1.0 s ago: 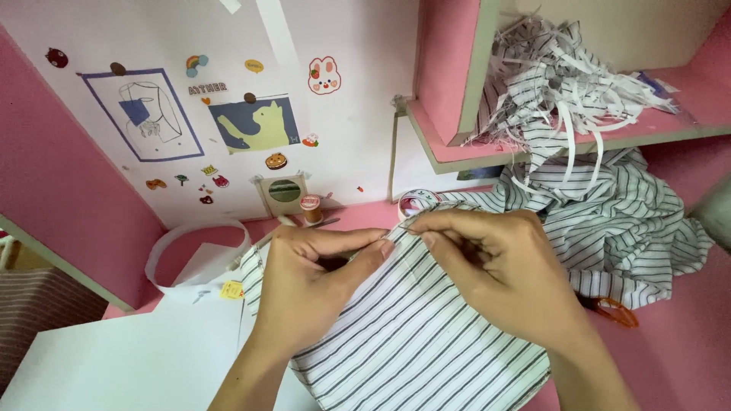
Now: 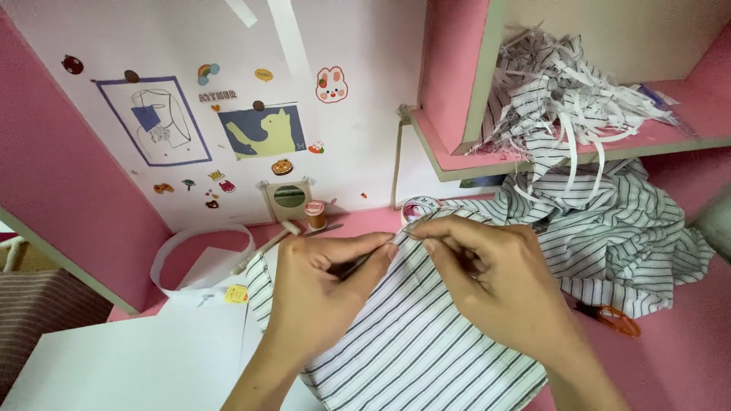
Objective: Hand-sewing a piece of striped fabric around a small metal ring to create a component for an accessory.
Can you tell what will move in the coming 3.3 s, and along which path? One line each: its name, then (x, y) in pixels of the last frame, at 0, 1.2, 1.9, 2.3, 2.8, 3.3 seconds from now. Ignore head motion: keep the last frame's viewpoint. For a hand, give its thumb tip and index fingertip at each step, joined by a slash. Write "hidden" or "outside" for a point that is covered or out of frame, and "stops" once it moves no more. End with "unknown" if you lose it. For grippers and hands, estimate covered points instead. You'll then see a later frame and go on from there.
white striped fabric piece: (409, 320) (416, 277) (421, 281) (434, 294) (434, 302) (421, 313)
thin sewing needle: (407, 234) (418, 241) (424, 247) (431, 260) hidden hidden
left hand: (392, 247)/(398, 243) (395, 271)/(395, 246) (398, 277)/(403, 248) (413, 290)/(416, 259) (409, 291)/(419, 260) (400, 250)/(401, 243)
right hand: (433, 244)/(413, 239) (428, 252)/(410, 233) (437, 260)/(412, 248) (443, 264)/(428, 266) (435, 261)/(439, 281) (426, 257)/(415, 257)

